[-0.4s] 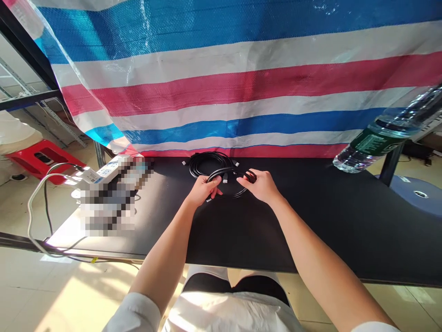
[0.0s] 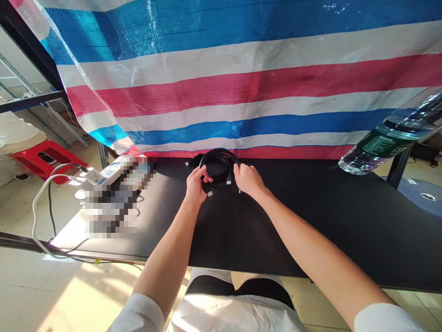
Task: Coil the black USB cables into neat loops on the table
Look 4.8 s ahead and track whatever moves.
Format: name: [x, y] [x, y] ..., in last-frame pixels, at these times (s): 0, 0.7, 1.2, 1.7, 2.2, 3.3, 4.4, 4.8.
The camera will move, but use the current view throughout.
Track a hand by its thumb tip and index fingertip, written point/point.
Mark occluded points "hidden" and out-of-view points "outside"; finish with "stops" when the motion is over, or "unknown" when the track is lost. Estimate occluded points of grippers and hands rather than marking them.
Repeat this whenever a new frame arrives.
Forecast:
black USB cable: [219, 167] [212, 166] [212, 168] [245, 173] [265, 169] [267, 166] [255, 166] [253, 166]
coiled black USB cable bundle: [213, 166] hidden hidden [248, 176] [270, 173] stops
left hand: [207, 165]/[203, 168] [207, 178]/[202, 169] [202, 176]/[197, 169] [203, 177]/[200, 172] [205, 177]/[204, 175] [208, 179]/[209, 181] [216, 168]/[214, 177] [204, 158]/[206, 174]
right hand: [232, 166]/[234, 173] [222, 160]/[226, 159] [208, 185]/[214, 177] [244, 191]/[246, 184] [275, 174]/[273, 167] [284, 166]/[285, 166] [300, 160]/[295, 164] [290, 176]/[287, 174]

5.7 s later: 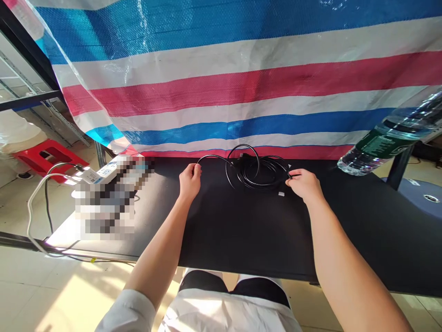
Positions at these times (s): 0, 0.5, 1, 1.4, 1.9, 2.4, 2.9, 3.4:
black USB cable: [243, 166] [246, 171] [251, 157] [254, 166] [245, 169] [236, 172] [235, 181] [237, 180]
right hand: [285, 182]/[285, 175] [281, 174]/[285, 174] [349, 165]/[337, 171] [382, 183]/[364, 187] [314, 153]/[308, 163] [258, 171]/[269, 181] [249, 175]/[262, 183] [252, 174]/[265, 185]

